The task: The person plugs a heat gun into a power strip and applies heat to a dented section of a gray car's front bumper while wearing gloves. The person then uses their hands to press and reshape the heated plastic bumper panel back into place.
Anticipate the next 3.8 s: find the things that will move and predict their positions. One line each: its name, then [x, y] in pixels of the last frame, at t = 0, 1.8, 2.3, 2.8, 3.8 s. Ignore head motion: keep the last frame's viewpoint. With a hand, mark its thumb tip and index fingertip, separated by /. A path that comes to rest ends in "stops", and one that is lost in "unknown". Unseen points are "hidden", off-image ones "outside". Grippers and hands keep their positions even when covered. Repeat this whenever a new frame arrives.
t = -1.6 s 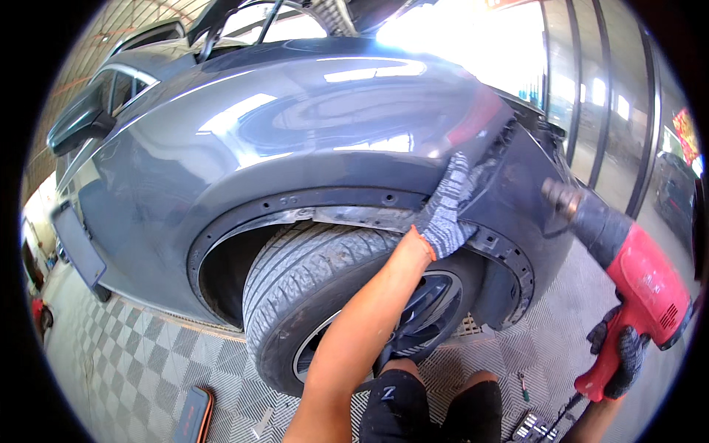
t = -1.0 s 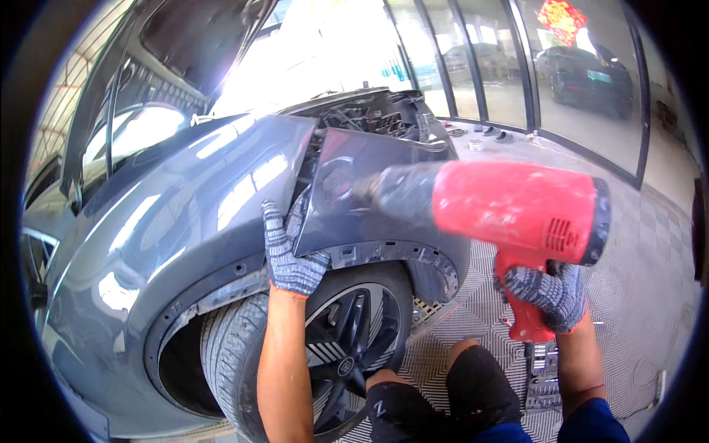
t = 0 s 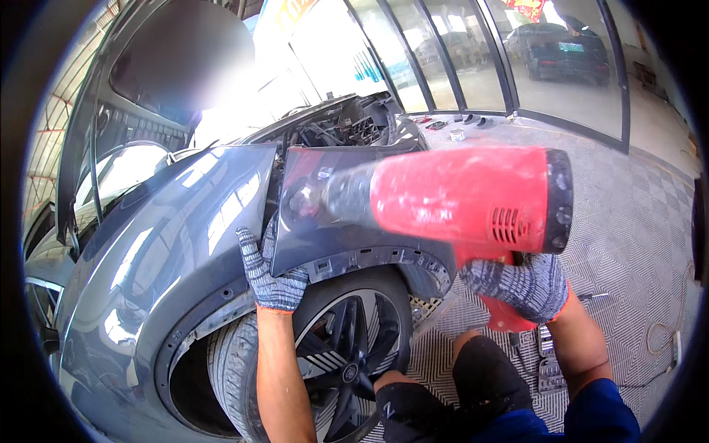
red heat gun: [463, 202] [635, 363] [620, 367] [613, 373] hidden
gray front bumper: [354, 236] hidden hidden [382, 216] [365, 215]
right hand: [472, 282]/[466, 242] [627, 350]/[624, 347] [619, 362]/[612, 361] [610, 368]/[610, 368] [308, 158]/[303, 149]

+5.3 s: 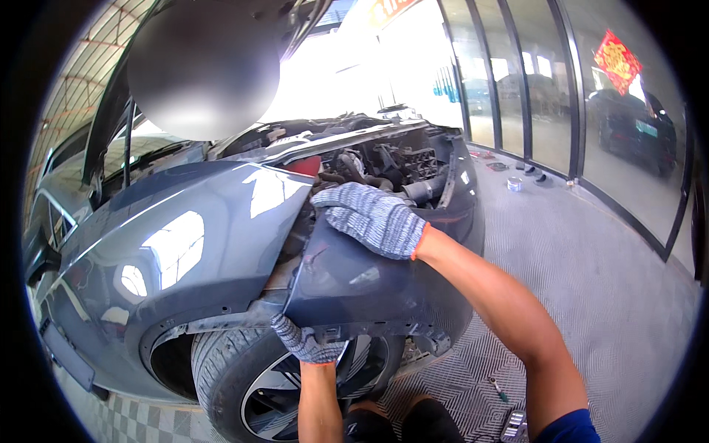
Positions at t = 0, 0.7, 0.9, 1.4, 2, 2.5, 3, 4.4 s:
gray front bumper: [388, 279] [381, 276] [392, 281] [391, 286] [390, 285] [390, 288] [419, 264] [376, 282]
left hand: [272, 320]/[301, 276] [297, 268]/[301, 248] [293, 268]/[305, 249] [285, 254]/[297, 249] [294, 307]/[305, 268] [298, 317]/[311, 272] [261, 282]/[296, 256] [304, 254]/[312, 241]
right hand: [338, 216]/[324, 201] [351, 207]/[340, 193] [350, 197]/[346, 188] [348, 199]/[351, 198] [340, 209]/[345, 202] [338, 215]/[346, 207] [327, 283]/[338, 221] [346, 203]/[356, 192]

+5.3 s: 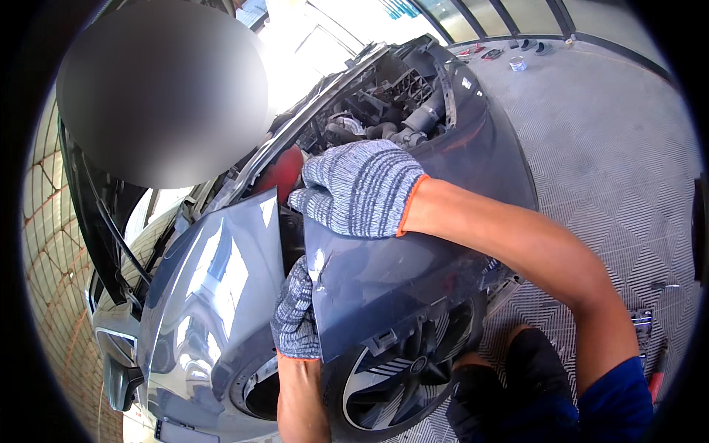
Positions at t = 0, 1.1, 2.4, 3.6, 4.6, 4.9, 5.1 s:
gray front bumper: [410, 260] [409, 252] [413, 210] [426, 194] [421, 195] [419, 196] [426, 199]
left hand: [301, 267]/[314, 252] [301, 265]/[316, 255] [310, 349]/[316, 299] [339, 335]/[330, 287] [346, 330]/[336, 283] stops
right hand: [306, 195]/[329, 179] [310, 189]/[324, 178] [413, 331]/[379, 316] [358, 282]/[315, 252] [353, 287]/[311, 264] [355, 295]/[313, 267] [355, 292]/[316, 248]

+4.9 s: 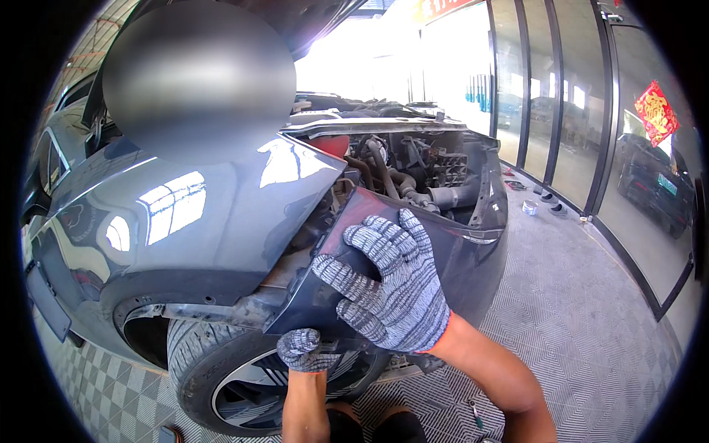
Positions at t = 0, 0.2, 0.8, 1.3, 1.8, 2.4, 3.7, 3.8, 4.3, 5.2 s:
gray front bumper: [449, 264] [449, 268] [440, 272] [425, 272] [429, 264] [431, 272] [430, 285] [429, 286] [435, 288] [458, 283]
left hand: [296, 327]/[311, 278] [294, 325]/[310, 276] [287, 324]/[307, 271] [282, 327]/[308, 268] [277, 332]/[303, 270] [283, 328]/[304, 263] [292, 311]/[317, 261] [289, 316]/[313, 266] [291, 309]/[315, 268] [293, 318]/[324, 283]
right hand: [347, 306]/[330, 257] [349, 304]/[345, 243] [334, 310]/[345, 241] [327, 327]/[333, 261] [338, 334]/[343, 277] [330, 322]/[342, 258] [296, 309]/[329, 231] [292, 320]/[322, 243] [322, 322]/[348, 249] [331, 303]/[370, 203]

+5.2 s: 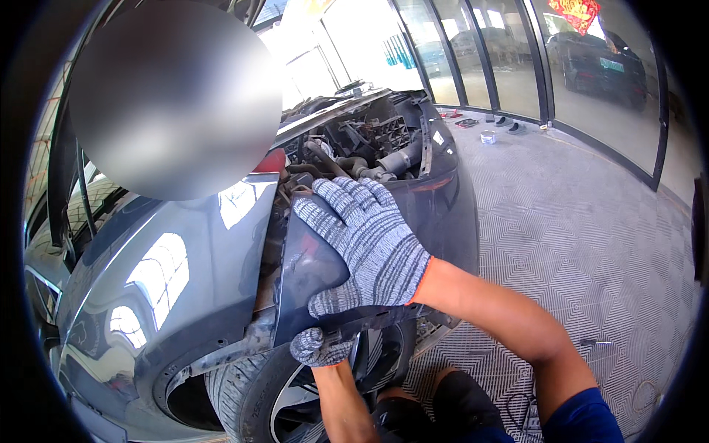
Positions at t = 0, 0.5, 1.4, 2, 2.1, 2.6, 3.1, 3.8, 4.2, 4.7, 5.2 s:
gray front bumper: [427, 233] [370, 265] [390, 261] [377, 262] [379, 262] [384, 263] [391, 256] [391, 256] [433, 236] [394, 243] [409, 231]
left hand: [299, 326]/[313, 284] [288, 321]/[313, 278] [256, 259]/[274, 254] [252, 252]/[261, 253] [258, 247]/[270, 247] [273, 253]/[280, 244] [303, 208]/[286, 211] [301, 200]/[295, 197] [297, 201]/[297, 198] [283, 210]/[285, 205] [292, 216]/[295, 209]
right hand: [318, 296]/[313, 197] [343, 218]/[358, 175] [374, 179]/[382, 181] [368, 179]/[378, 179] [367, 181]/[380, 182] [367, 183]/[380, 181] [371, 177]/[385, 174] [373, 176]/[387, 173] [347, 271]/[346, 204] [327, 357]/[310, 283] [337, 309]/[334, 238]

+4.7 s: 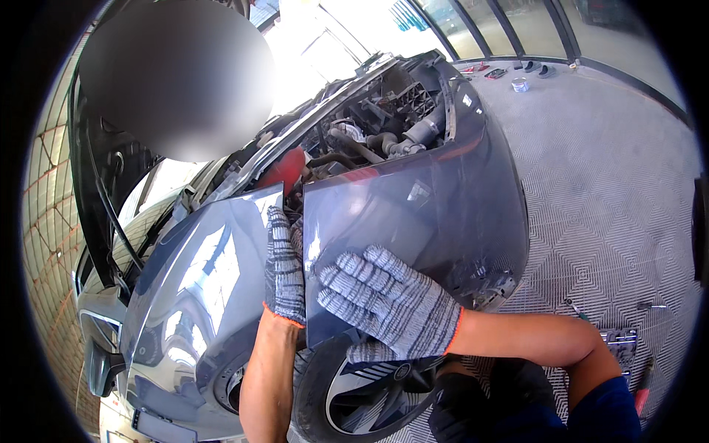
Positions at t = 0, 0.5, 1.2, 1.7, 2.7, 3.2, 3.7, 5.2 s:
gray front bumper: [415, 227] [435, 209] [464, 201] [425, 219] [416, 247] [410, 252] [419, 231] [447, 225]
left hand: [298, 213]/[305, 205] [309, 217]/[315, 207] [295, 230]/[296, 217] [295, 229]/[300, 214] [316, 264]/[318, 251] [291, 251]/[305, 243] [279, 261]/[311, 246] [300, 263]/[340, 244]
right hand: [352, 353]/[327, 285] [356, 308]/[343, 237] [345, 218]/[345, 156] [346, 334]/[325, 261] [383, 177]/[394, 158] [381, 193]/[383, 149] [334, 359]/[316, 289] [342, 269]/[331, 209]

